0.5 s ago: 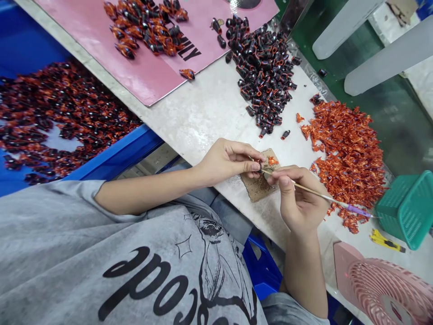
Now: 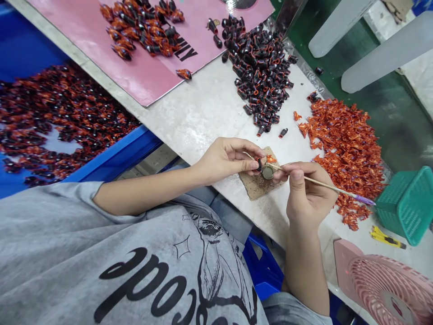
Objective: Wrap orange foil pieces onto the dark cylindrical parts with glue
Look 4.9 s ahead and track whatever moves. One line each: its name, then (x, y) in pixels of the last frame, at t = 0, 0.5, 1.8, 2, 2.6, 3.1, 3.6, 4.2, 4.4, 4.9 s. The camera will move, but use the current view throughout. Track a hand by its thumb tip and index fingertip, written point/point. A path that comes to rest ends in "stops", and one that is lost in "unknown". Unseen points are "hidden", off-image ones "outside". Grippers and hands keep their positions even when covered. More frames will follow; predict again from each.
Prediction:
wooden glue stick with purple end: (319, 183) (311, 182) (359, 176) (325, 173) (313, 201) (332, 220) (319, 214) (314, 219) (322, 215) (315, 208)
dark cylindrical part: (259, 165) (258, 164) (259, 166) (259, 166) (279, 175) (291, 183) (288, 183) (285, 197) (289, 189) (285, 185)
orange foil piece: hidden hidden hidden hidden (287, 172) (299, 183) (294, 185) (290, 199) (294, 191) (289, 186)
left hand: (268, 168)/(263, 158) (268, 167)/(261, 158) (265, 166)/(260, 158) (266, 166)/(260, 158) (286, 174)/(279, 162) (304, 191)/(291, 174) (303, 194)/(288, 173) (314, 209)/(288, 212) (305, 198)/(286, 191) (305, 189)/(258, 198)
right hand: (293, 165)/(281, 169) (281, 165)/(274, 167) (333, 161)/(336, 166) (310, 168)/(309, 165) (282, 180)/(285, 175) (284, 192)/(310, 184) (273, 193)/(292, 186) (276, 194)/(270, 198) (280, 191)/(288, 197) (278, 188)/(283, 190)

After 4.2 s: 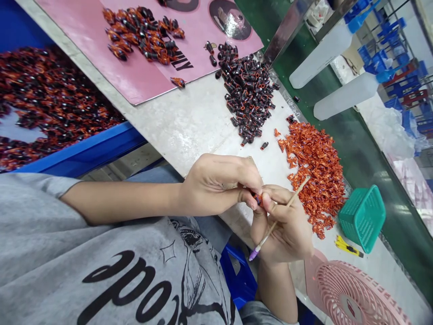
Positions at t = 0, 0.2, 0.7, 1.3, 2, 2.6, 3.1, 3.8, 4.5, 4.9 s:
wooden glue stick with purple end: (279, 218) (284, 212) (279, 207) (270, 215) (266, 219) (274, 210) (277, 208) (285, 204) (285, 189) (291, 186)
dark cylindrical part: (256, 197) (260, 190) (256, 186) (255, 197) (250, 210) (253, 197) (255, 194) (258, 188) (218, 107) (197, 87)
orange foil piece: (260, 199) (263, 192) (260, 187) (262, 199) (258, 213) (259, 200) (261, 195) (262, 189) (223, 106) (200, 88)
left hand: (275, 204)/(256, 207) (271, 197)/(257, 191) (270, 188)/(234, 197) (252, 204)/(241, 209) (238, 207)/(236, 221) (248, 196)/(236, 208) (251, 194)/(248, 201) (254, 199)/(247, 196) (215, 111)/(222, 114) (177, 77)/(185, 82)
right hand: (250, 196)/(245, 198) (253, 192)/(258, 196) (252, 189)/(255, 190) (257, 203)/(243, 208) (248, 224)/(244, 218) (247, 203)/(250, 183) (252, 199)/(254, 189) (263, 195)/(265, 185) (282, 175)/(266, 161) (287, 165)/(282, 158)

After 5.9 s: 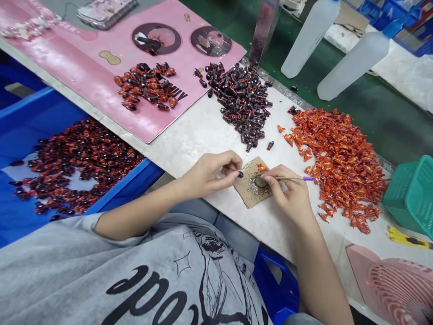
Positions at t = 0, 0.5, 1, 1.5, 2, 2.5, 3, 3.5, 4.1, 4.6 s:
wooden glue stick with purple end: (288, 179) (289, 176) (307, 183) (295, 185) (294, 186) (292, 187) (294, 188) (292, 187) (289, 189) (352, 162)
left hand: (236, 173)/(238, 173) (244, 166)/(240, 164) (245, 169)/(242, 166) (248, 171)/(244, 165) (248, 171)/(245, 165) (248, 172)/(245, 166) (250, 175)/(247, 169) stops
right hand: (265, 174)/(259, 181) (264, 173)/(262, 179) (274, 170)/(270, 173) (268, 172)/(263, 175) (264, 172)/(260, 175) (263, 174)/(257, 178) (267, 175)/(261, 176) (263, 175)/(259, 176) (260, 177)/(256, 176) (352, 159)/(331, 177)

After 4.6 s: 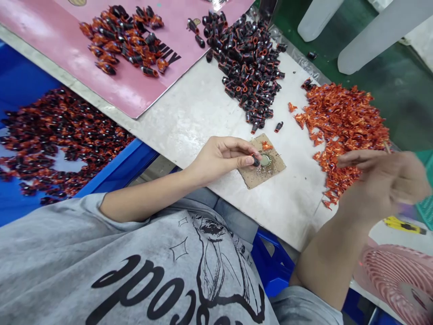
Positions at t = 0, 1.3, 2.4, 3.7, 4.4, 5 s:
wooden glue stick with purple end: (388, 150) (329, 195) (350, 223) (350, 227) (356, 226) (333, 209)
dark cylindrical part: (256, 162) (306, 194) (316, 198) (326, 216) (324, 212) (307, 189)
orange foil piece: hidden (305, 180) (321, 202) (318, 206) (319, 202) (315, 188)
left hand: (260, 163)/(256, 155) (315, 193)/(297, 177) (335, 198)/(302, 181) (315, 201)/(300, 182) (311, 201)/(297, 180) (307, 191)/(305, 191)
right hand: (389, 146)/(354, 167) (297, 168)/(300, 168) (281, 195)/(315, 189) (287, 205)/(324, 180) (290, 206)/(328, 179) (292, 192)/(304, 162)

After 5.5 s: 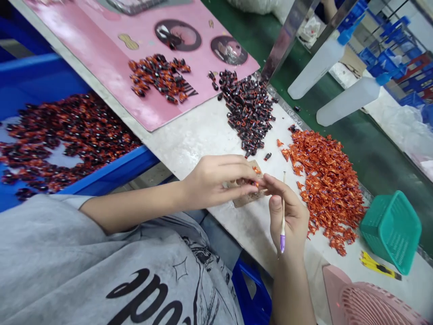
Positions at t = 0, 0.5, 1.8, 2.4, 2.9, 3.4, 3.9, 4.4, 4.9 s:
wooden glue stick with purple end: (283, 212) (294, 195) (290, 197) (284, 198) (278, 200) (289, 200) (286, 189) (283, 188) (283, 188)
dark cylindrical part: (256, 184) hidden (191, 114) stops
orange foil piece: (258, 184) hidden (195, 113) stops
dark cylindrical part: hidden hidden (235, 166) (238, 174) (237, 176) (240, 190) stops
left hand: (259, 187)/(257, 186) (218, 124)/(222, 118) (237, 166)/(238, 162) (241, 172)/(241, 171) (241, 176)/(241, 174) (245, 197)/(245, 191) stops
right hand: (270, 192)/(263, 176) (297, 177)/(277, 171) (265, 183)/(264, 183) (257, 191)/(261, 184) (256, 190)/(248, 185) (261, 193)/(253, 196) (273, 181)/(262, 185) (268, 182)/(258, 185) (267, 181)/(259, 185)

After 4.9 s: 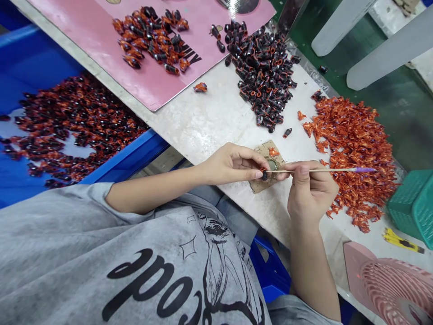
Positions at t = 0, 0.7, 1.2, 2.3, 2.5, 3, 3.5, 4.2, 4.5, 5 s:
wooden glue stick with purple end: (319, 171) (386, 184) (347, 179) (345, 222) (337, 218) (329, 228) (337, 231) (337, 224) (340, 218) (373, 200)
dark cylindrical part: (264, 175) (263, 175) (264, 169) (314, 183) (310, 180) (299, 198) (302, 202) (303, 201) (299, 197) (200, 86)
orange foil piece: hidden hidden (324, 159) (319, 187) (314, 185) (305, 202) (308, 204) (299, 193) (295, 190) (203, 85)
left hand: (268, 182)/(268, 173) (267, 179)/(268, 172) (267, 171)/(269, 166) (316, 194)/(318, 182) (315, 189)/(315, 180) (303, 194)/(300, 211) (315, 209)/(304, 205) (314, 193)/(297, 201) (313, 190)/(295, 200) (199, 85)/(203, 89)
right hand: (299, 164)/(286, 168) (380, 157)/(360, 173) (327, 157)/(324, 155) (310, 195)/(322, 184) (289, 189)/(314, 179) (289, 202)/(297, 196) (291, 201)/(306, 197) (282, 205)/(315, 184) (287, 199)/(320, 179) outside/(357, 155)

